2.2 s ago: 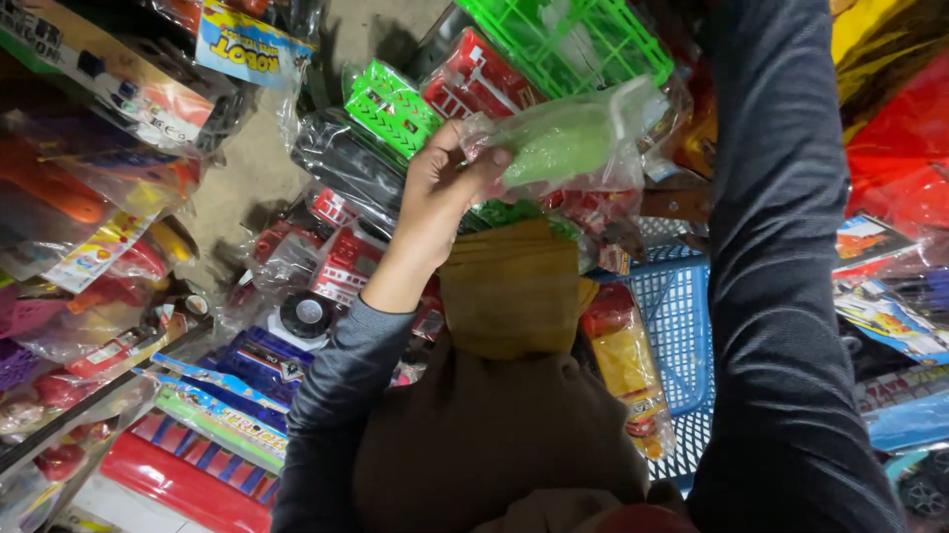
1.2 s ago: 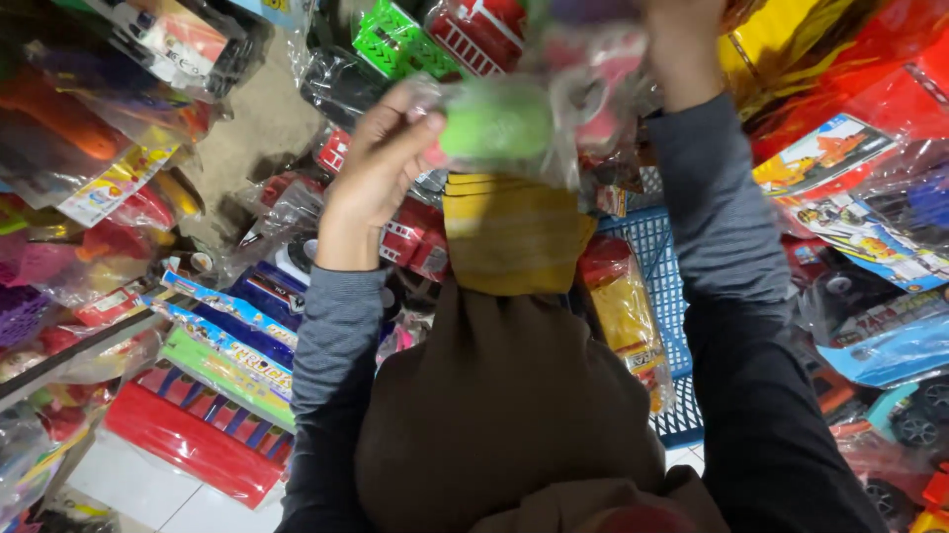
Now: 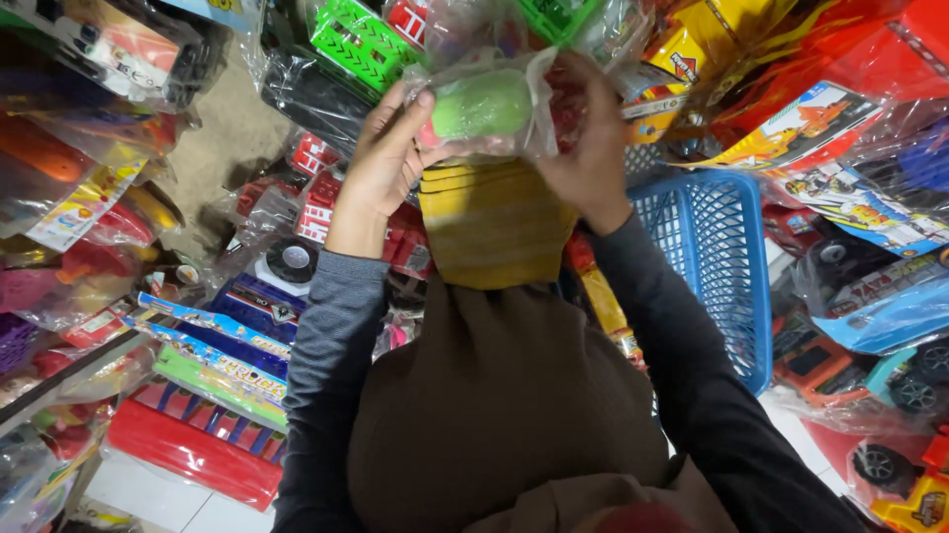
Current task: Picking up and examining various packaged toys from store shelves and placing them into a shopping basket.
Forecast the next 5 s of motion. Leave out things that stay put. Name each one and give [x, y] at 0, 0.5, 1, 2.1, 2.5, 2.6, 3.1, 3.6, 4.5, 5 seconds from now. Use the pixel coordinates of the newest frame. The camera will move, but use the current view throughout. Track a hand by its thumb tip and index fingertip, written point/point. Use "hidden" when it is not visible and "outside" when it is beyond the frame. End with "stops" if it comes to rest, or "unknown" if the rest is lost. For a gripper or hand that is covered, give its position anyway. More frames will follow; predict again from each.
green and pink toy figure in clear bag: [479, 108] [461, 119] [375, 157] [340, 245] [452, 327] [471, 331] [507, 462] outside outside outside
yellow checked cloth: [497, 224] [497, 224] [497, 224] [623, 252] [534, 357] [530, 375] [557, 464] [611, 427] [603, 497] [567, 484]
pink toy in clear bag: [555, 98] [541, 108] [482, 126] [426, 294] [426, 294] [426, 294] [426, 294] hidden hidden hidden
left hand: [425, 99]/[439, 76] [404, 117]/[416, 96] [334, 149]/[333, 142] [302, 290]/[304, 249] [473, 404]/[425, 337] [486, 411]/[437, 352] [520, 512]/[504, 481] outside outside outside/[523, 530]
right hand: [528, 122]/[568, 49] [495, 142]/[566, 72] [507, 152]/[566, 82] [624, 333]/[622, 274] [487, 507]/[549, 388] [484, 530]/[543, 441] outside outside/[652, 504] outside outside

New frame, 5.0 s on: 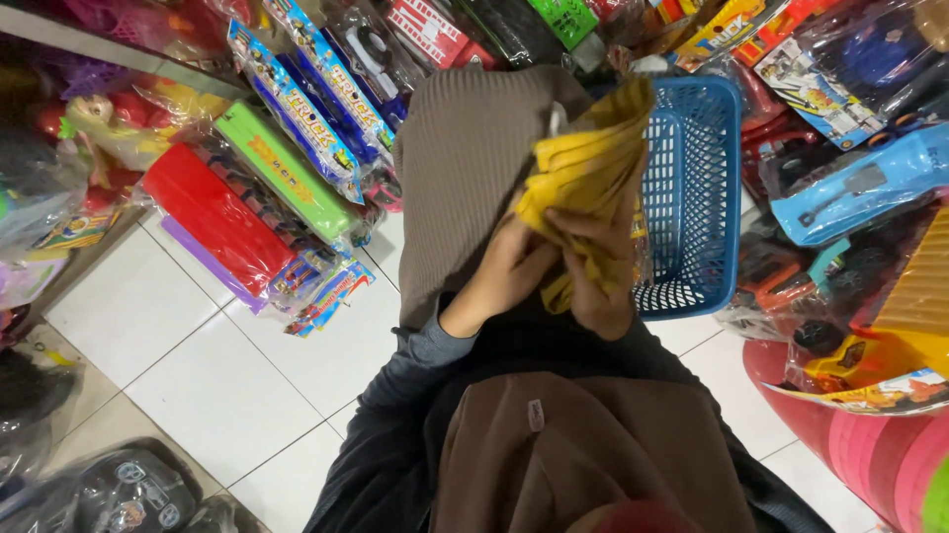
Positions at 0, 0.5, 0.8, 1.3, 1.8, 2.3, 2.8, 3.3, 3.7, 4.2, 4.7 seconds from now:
green and pink toy figure in clear bag: [556, 211] [548, 215] [542, 217] [577, 198] [513, 160] [512, 168] [534, 178] [557, 190] [577, 200] [549, 162] [555, 175]
yellow checked cloth: [590, 178] [581, 177] [597, 156] [651, 180] [675, 182] [668, 164] [561, 162] [570, 152] [686, 119] [587, 167] [570, 164]
left hand: [552, 245]/[553, 188] [540, 228]/[530, 164] [551, 235]/[554, 189] [563, 231]/[535, 146] [496, 158]/[486, 118] [495, 154]/[500, 124] [531, 164]/[536, 121] [561, 164]/[567, 127] [561, 175]/[568, 128] [525, 157]/[536, 120] [561, 181]/[576, 158]
right hand: [580, 239]/[573, 208] [585, 235]/[570, 216] [599, 196]/[602, 144] [663, 199]/[663, 163] [706, 242]/[724, 176] [742, 189]/[720, 131] [574, 222]/[668, 113] [567, 236]/[555, 170] [767, 147]/[761, 82] [615, 283]/[616, 149] [549, 242]/[544, 182]

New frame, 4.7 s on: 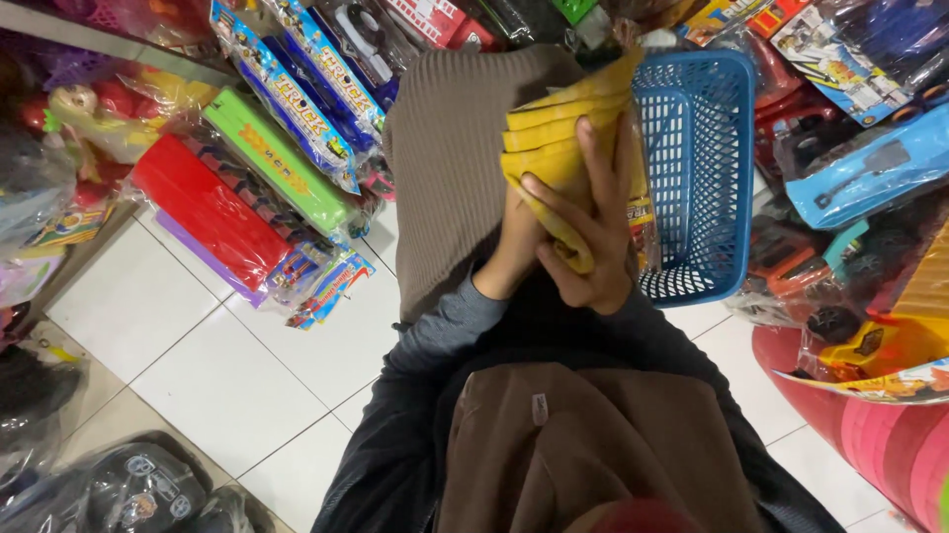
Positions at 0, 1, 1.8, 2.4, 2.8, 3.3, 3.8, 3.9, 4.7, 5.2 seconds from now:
green and pink toy figure in clear bag: [555, 161] [570, 190] [551, 160] [565, 180] [623, 201] [588, 213] [562, 185] [569, 184] [563, 154] [575, 165]
yellow checked cloth: [568, 151] [731, 132] [753, 136] [766, 139] [662, 133] [630, 120] [731, 152] [737, 152] [604, 161] [628, 150]
left hand: [562, 167]/[576, 142] [568, 218]/[578, 159] [552, 169]/[549, 114] [568, 190]/[576, 149] [589, 218]/[607, 181] [591, 219]/[596, 183] [568, 183]/[572, 157] [571, 183]/[577, 155] [575, 173]/[584, 130] [585, 182]/[590, 149]
right hand: [549, 233]/[542, 170] [805, 176]/[806, 103] [839, 189]/[848, 125] [829, 207]/[829, 148] [644, 192]/[639, 133] [610, 195]/[607, 142] [822, 171]/[804, 120] [832, 177]/[811, 126] [600, 256]/[583, 189] [597, 245]/[580, 186]

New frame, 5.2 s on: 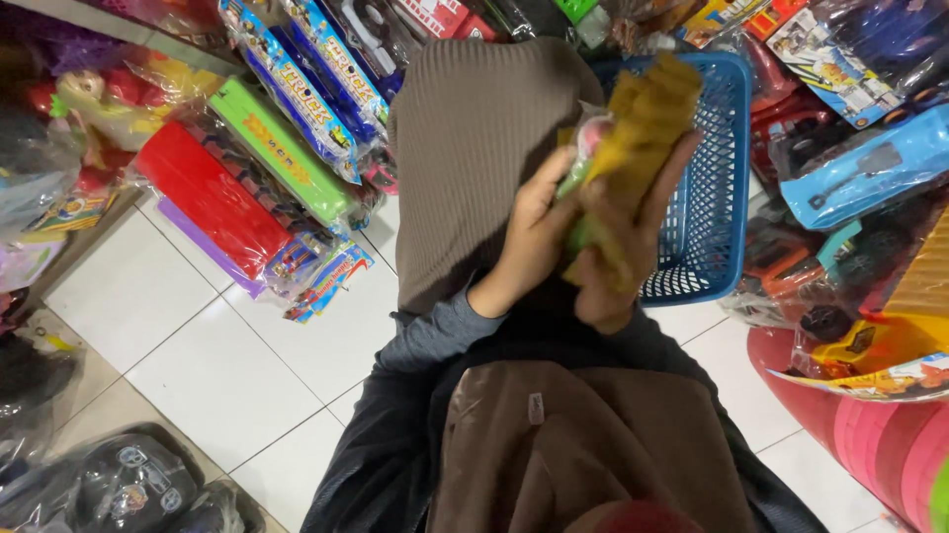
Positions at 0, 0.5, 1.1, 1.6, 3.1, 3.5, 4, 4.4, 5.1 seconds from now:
green and pink toy figure in clear bag: [583, 163] [563, 183] [581, 211] [544, 185] [602, 203] [596, 188] [601, 180] [604, 186] [601, 190]
yellow checked cloth: [638, 148] [601, 184] [631, 143] [584, 171] [616, 115] [667, 162] [681, 144] [690, 141] [698, 117]
left hand: [592, 180]/[598, 147] [570, 169]/[577, 130] [565, 172]/[584, 152] [544, 142]/[564, 124] [584, 207]/[592, 172] [595, 208]/[575, 138] [579, 174]/[550, 134] [581, 179]/[552, 149] [621, 242]/[590, 144]
right hand: [603, 243]/[588, 182] [599, 252]/[594, 189] [612, 217]/[607, 155] [578, 247]/[581, 178] [595, 198]/[595, 131] [688, 183]/[663, 120] [707, 211]/[721, 140] [697, 216]/[709, 155] [770, 149]/[788, 77]

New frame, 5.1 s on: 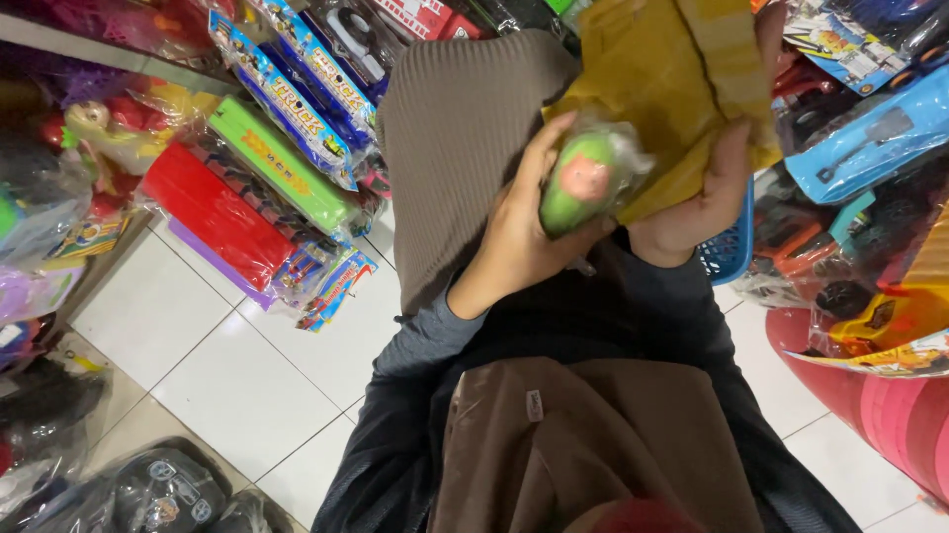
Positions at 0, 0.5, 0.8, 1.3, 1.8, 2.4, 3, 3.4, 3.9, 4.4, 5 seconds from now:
green and pink toy figure in clear bag: [583, 178] [559, 160] [553, 170] [554, 172] [581, 178] [572, 175] [578, 199] [578, 203] [575, 195] [571, 198] [621, 175]
yellow checked cloth: [675, 96] [750, 104] [759, 110] [763, 112] [773, 112] [774, 111] [770, 115] [760, 116] [759, 118] [760, 117] [677, 128]
left hand: [608, 229]/[568, 132] [583, 196]/[513, 95] [525, 157]/[526, 84] [547, 164]/[545, 103] [542, 166]/[572, 129] [557, 166]/[576, 143] [561, 190]/[588, 151] [562, 185]/[591, 152] [558, 179]/[581, 139] [558, 183]/[574, 133] [590, 157]/[602, 120]
right hand: [749, 123]/[764, 48] [857, 132]/[900, 47] [878, 136]/[915, 50] [893, 145]/[888, 58] [890, 158]/[886, 68] [903, 158]/[899, 69] [900, 156]/[888, 67] [900, 153]/[893, 63] [875, 157]/[884, 67] [886, 158]/[889, 70] [653, 208]/[683, 126]

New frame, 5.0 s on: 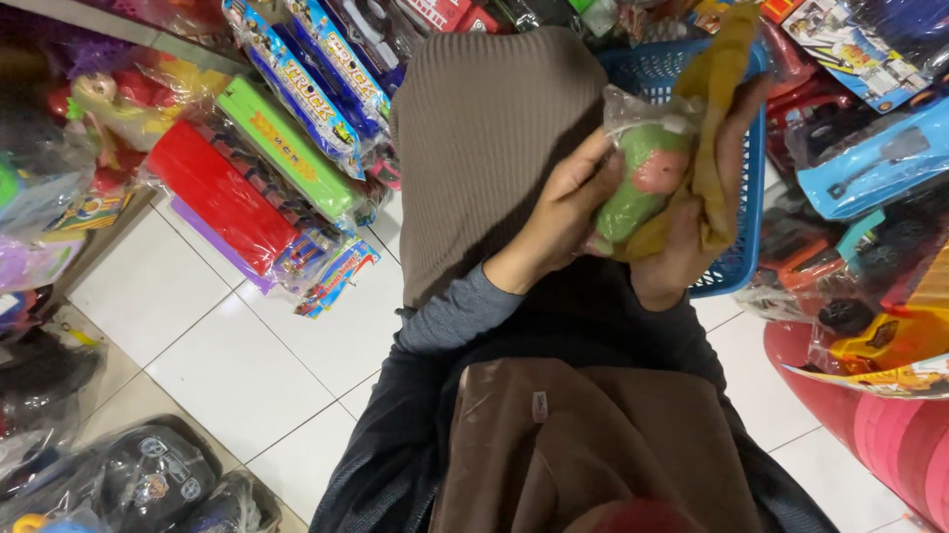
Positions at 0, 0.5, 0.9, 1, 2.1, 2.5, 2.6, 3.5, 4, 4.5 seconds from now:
green and pink toy figure in clear bag: [642, 178] [621, 197] [604, 211] [600, 215] [604, 164] [589, 196] [609, 193] [553, 144] stops
yellow checked cloth: [709, 133] [643, 136] [642, 121] [657, 116] [680, 191] [636, 121] [651, 168] [633, 206] [595, 167] [624, 205]
left hand: [612, 158]/[626, 121] [588, 161]/[602, 122] [590, 170]/[603, 126] [600, 175]/[615, 130] [613, 204]/[603, 132] [599, 211]/[612, 164] [610, 216]/[612, 161] [552, 133]/[534, 90] [548, 143]/[528, 103] [565, 131]/[490, 73]
right hand: [679, 213]/[715, 132] [575, 227]/[566, 173] [574, 219]/[567, 171] [610, 196]/[594, 151] [747, 231]/[737, 145] [621, 201]/[605, 145] [651, 194]/[628, 136] [704, 225]/[676, 151] [604, 247]/[571, 160] [615, 252]/[629, 169]

